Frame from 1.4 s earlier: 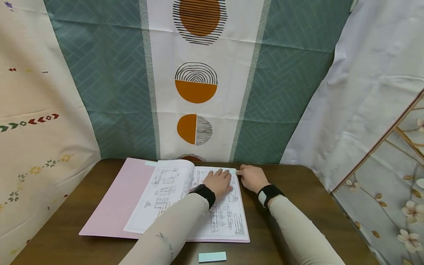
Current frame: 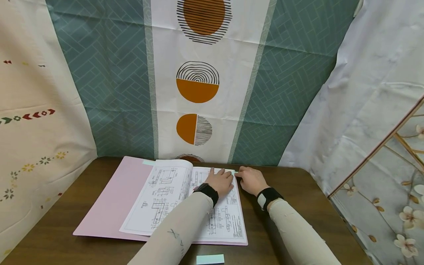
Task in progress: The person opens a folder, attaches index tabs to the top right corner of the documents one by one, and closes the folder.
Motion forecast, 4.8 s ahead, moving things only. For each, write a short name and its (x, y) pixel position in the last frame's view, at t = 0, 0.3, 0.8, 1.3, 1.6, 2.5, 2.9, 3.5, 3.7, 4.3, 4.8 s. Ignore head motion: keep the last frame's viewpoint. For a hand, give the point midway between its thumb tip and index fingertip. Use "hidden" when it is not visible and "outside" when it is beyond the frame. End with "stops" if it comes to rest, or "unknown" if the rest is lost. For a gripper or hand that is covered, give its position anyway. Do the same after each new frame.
white technical drawing page: (222, 208) (222, 208) (222, 208) (222, 208) (222, 208) (210, 206) (210, 207) (212, 206) (211, 205) (214, 204) (211, 197)
left hand: (231, 182) (228, 180) (225, 183) (216, 209) (218, 224) (217, 236) (214, 233) (215, 228) (216, 226) (210, 217) (196, 214)
right hand: (237, 178) (237, 178) (236, 178) (236, 180) (237, 183) (240, 216) (244, 224) (240, 225) (240, 225) (237, 233) (236, 233)

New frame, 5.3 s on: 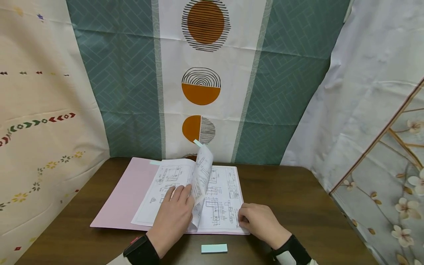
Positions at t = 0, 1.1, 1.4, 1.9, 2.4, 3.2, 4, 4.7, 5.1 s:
white technical drawing page: (201, 179) (175, 190) (175, 189) (172, 187) (168, 191) stops
left hand: (187, 205) (165, 212) (169, 212) (166, 209) (189, 207) (194, 209) (193, 207) (198, 209) (208, 227)

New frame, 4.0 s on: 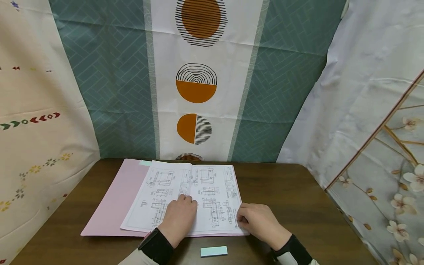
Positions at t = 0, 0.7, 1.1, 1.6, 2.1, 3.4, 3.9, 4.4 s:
left hand: (190, 209) (196, 212) (207, 231) (210, 248) (209, 254) (207, 254) (207, 254) (208, 250)

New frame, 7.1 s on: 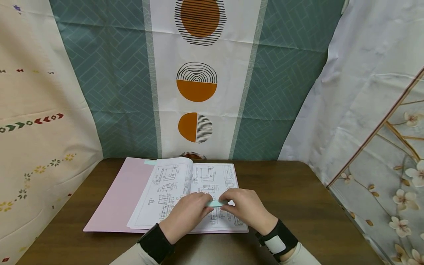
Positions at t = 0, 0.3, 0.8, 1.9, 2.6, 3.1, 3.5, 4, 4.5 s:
pad of light blue index tabs: (215, 204) (214, 204) (215, 205) (217, 209) (219, 211) (219, 215) (215, 215) (213, 233) (215, 241)
left hand: (211, 207) (211, 207) (211, 208) (211, 212) (213, 215) (212, 218) (208, 219) (207, 234) (208, 243)

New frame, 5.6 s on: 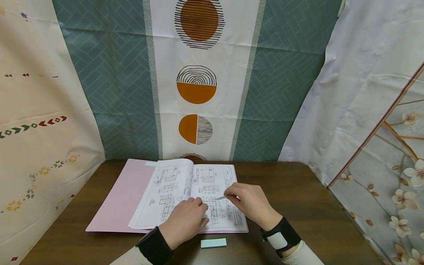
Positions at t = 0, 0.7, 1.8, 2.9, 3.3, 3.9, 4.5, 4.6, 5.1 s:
light blue index tab: (221, 197) (225, 192) (231, 166) stops
left hand: (204, 217) (204, 216) (205, 213) (206, 213) (206, 213) (206, 213) (207, 214) (208, 214) (222, 187)
right hand: (224, 198) (228, 193) (235, 168) (235, 166) (235, 168) stops

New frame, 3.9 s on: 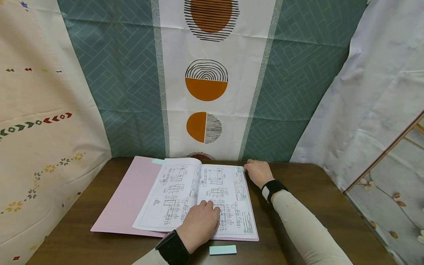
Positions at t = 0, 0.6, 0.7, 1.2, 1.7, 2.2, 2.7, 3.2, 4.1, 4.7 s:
left hand: (215, 218) (216, 218) (217, 219) (231, 190) (242, 181) (241, 179) (240, 177) (243, 180) (239, 180) (229, 215)
right hand: (245, 170) (244, 171) (244, 172) (244, 172) (244, 172) (244, 172) (244, 172) (244, 172) (244, 174) (245, 188)

